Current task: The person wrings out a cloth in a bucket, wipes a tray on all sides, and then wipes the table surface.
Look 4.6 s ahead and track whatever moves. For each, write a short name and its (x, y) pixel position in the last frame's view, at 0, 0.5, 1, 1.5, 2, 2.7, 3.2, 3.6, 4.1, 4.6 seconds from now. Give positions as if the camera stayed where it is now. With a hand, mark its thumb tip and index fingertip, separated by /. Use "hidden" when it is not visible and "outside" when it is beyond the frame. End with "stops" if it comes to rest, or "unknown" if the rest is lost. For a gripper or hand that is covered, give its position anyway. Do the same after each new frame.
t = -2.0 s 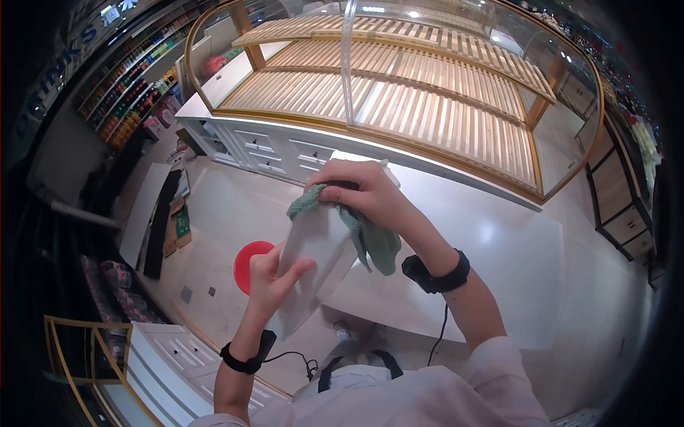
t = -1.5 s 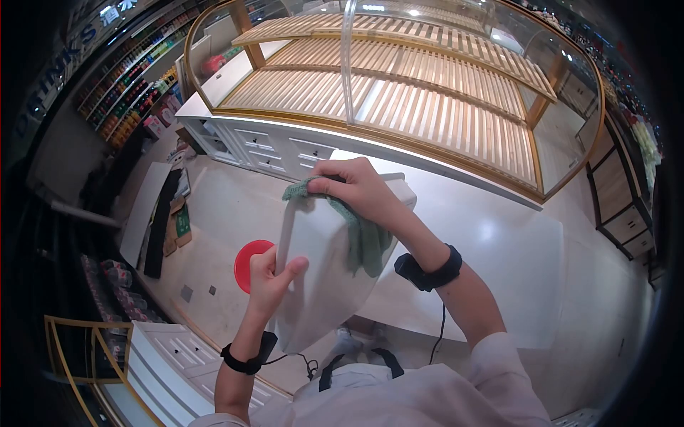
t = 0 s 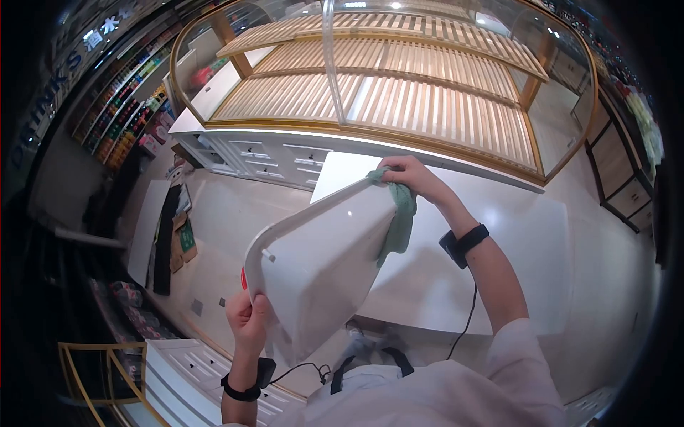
white plastic tray: (318, 265) (302, 260) (300, 244) (329, 242) (334, 259) (342, 259) (322, 244) (330, 243) (320, 248) (319, 263)
green cleaning cloth: (399, 211) (405, 212) (408, 228) (392, 201) (370, 226) (319, 229) (364, 212) (315, 230) (384, 210) (416, 221)
left hand: (260, 296)/(265, 303) (221, 309)/(235, 311) (207, 297)/(217, 281) (222, 253)/(222, 236) (295, 237)/(298, 240) (276, 237)/(289, 252) (261, 242)/(267, 265) (252, 253)/(270, 256) (244, 282)/(259, 292) (277, 318)/(272, 314)
right hand: (381, 178)/(378, 180) (395, 160)/(377, 167) (391, 177)/(374, 182) (380, 181)/(371, 191) (350, 214)/(347, 219) (305, 236)/(293, 205) (355, 206)/(348, 182) (306, 235)/(296, 199) (387, 182)/(383, 154) (415, 170)/(398, 190)

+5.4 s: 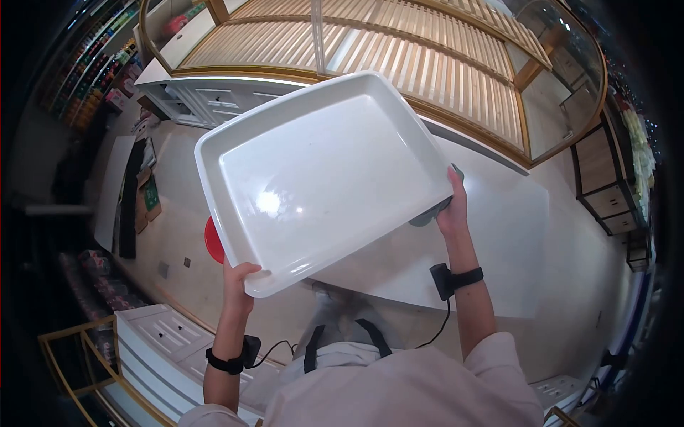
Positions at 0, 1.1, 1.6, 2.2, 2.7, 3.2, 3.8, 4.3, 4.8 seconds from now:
white plastic tray: (323, 181) (315, 222) (338, 217) (362, 212) (365, 212) (359, 218) (332, 196) (326, 192) (320, 188)
green cleaning cloth: (436, 206) (330, 213) (313, 222) (350, 194) (390, 199) (383, 229) (344, 176) (292, 164) (296, 214)
left hand: (257, 268)/(249, 237) (263, 304)/(254, 265) (283, 301)/(271, 257) (297, 296)/(285, 252) (296, 285)/(287, 266) (292, 275)/(288, 246) (280, 231)/(279, 209) (273, 219)/(270, 208) (275, 215)/(265, 191)
right hand: (452, 169)/(437, 165) (364, 211)/(363, 199) (323, 240)/(306, 216) (359, 213)/(364, 185) (379, 225)/(389, 193) (387, 223)/(392, 218) (346, 175)/(346, 168) (298, 169)/(295, 162) (299, 220)/(294, 215)

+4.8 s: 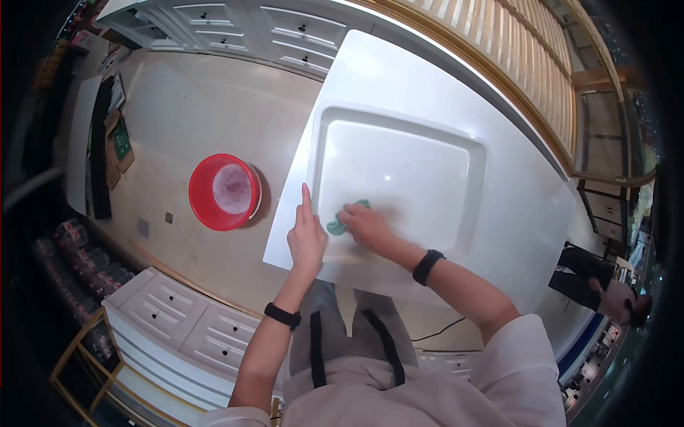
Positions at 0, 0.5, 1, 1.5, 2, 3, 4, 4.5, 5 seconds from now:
green cleaning cloth: (346, 217) (358, 166) (409, 155) (415, 167) (379, 231) (337, 187) (401, 231) (432, 186) (422, 213)
left hand: (315, 220)/(303, 187) (316, 222)/(291, 191) (317, 220)/(292, 191) (317, 220)/(294, 191) (317, 221)/(296, 192) (313, 211)/(297, 191) (319, 215)/(300, 198) (323, 216)/(305, 201) (323, 213)/(306, 198)
right hand: (350, 226)/(344, 220) (362, 167)/(364, 161) (409, 152)/(414, 147) (415, 163)/(421, 159) (382, 237)/(382, 234) (341, 193)/(336, 189) (406, 239)/(400, 235) (431, 187)/(434, 181) (424, 217)/(425, 210)

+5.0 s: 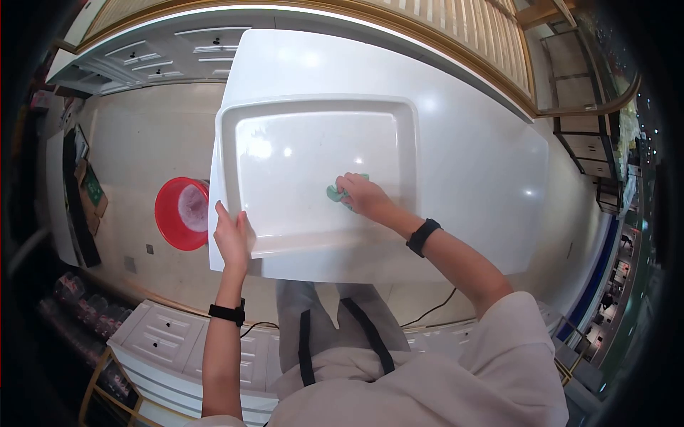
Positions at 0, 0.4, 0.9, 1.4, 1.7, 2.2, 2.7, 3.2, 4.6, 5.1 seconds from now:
white plastic tray: (317, 176) (315, 177) (322, 182) (342, 220) (375, 213) (351, 199) (186, 311) (159, 320) (159, 288) (149, 297)
green cleaning cloth: (343, 190) (380, 136) (378, 223) (540, 223) (541, 202) (592, 251) (357, 284) (203, 260) (398, 248) (224, 252)
left hand: (240, 213)/(221, 203) (239, 215)/(221, 204) (242, 216)/(222, 204) (245, 266)/(241, 252) (288, 306)/(278, 283) (305, 329)/(297, 308) (240, 396)/(236, 387) (196, 389)/(193, 382) (180, 366)/(176, 357) (172, 371)/(169, 364)
right hand: (347, 193)/(345, 186) (390, 149)/(384, 137) (382, 227)/(380, 221) (558, 205)/(543, 202) (556, 195)/(548, 176) (574, 278)/(585, 253) (351, 294)/(342, 262) (205, 281)/(200, 260) (393, 257)/(402, 243) (215, 272)/(202, 254)

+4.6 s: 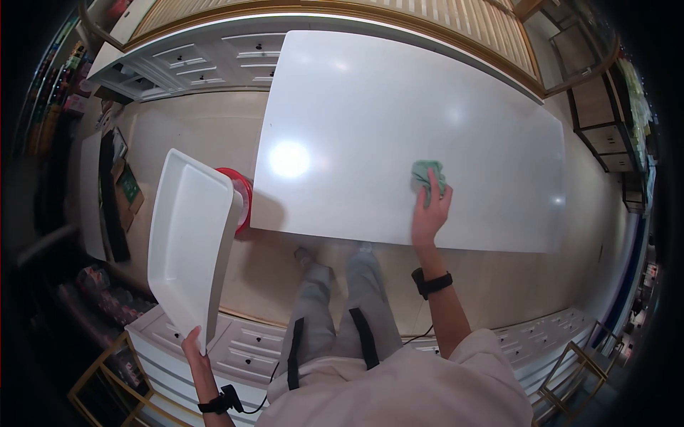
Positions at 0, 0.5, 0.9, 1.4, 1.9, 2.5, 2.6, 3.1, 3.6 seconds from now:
white plastic tray: (192, 246) (180, 260) (182, 248) (186, 220) (200, 212) (185, 222) (184, 229) (183, 221) (246, 193)
green cleaning cloth: (429, 178) (266, 197) (264, 133) (378, 126) (463, 170) (294, 154) (288, 147) (313, 88) (422, 105)
left hand: (198, 329)/(195, 322) (188, 338)/(186, 333) (185, 328)/(183, 325) (187, 302)/(186, 301) (192, 298)/(190, 294) (190, 309)/(189, 305) (190, 315)/(189, 312) (192, 305)/(191, 305) (205, 279)/(202, 281)
right hand: (425, 191)/(431, 171) (254, 218)/(244, 198) (248, 148)/(243, 133) (369, 130)/(373, 111) (460, 166)/(463, 158) (274, 165)/(267, 146) (265, 161)/(258, 138) (298, 91)/(299, 72) (418, 109)/(426, 92)

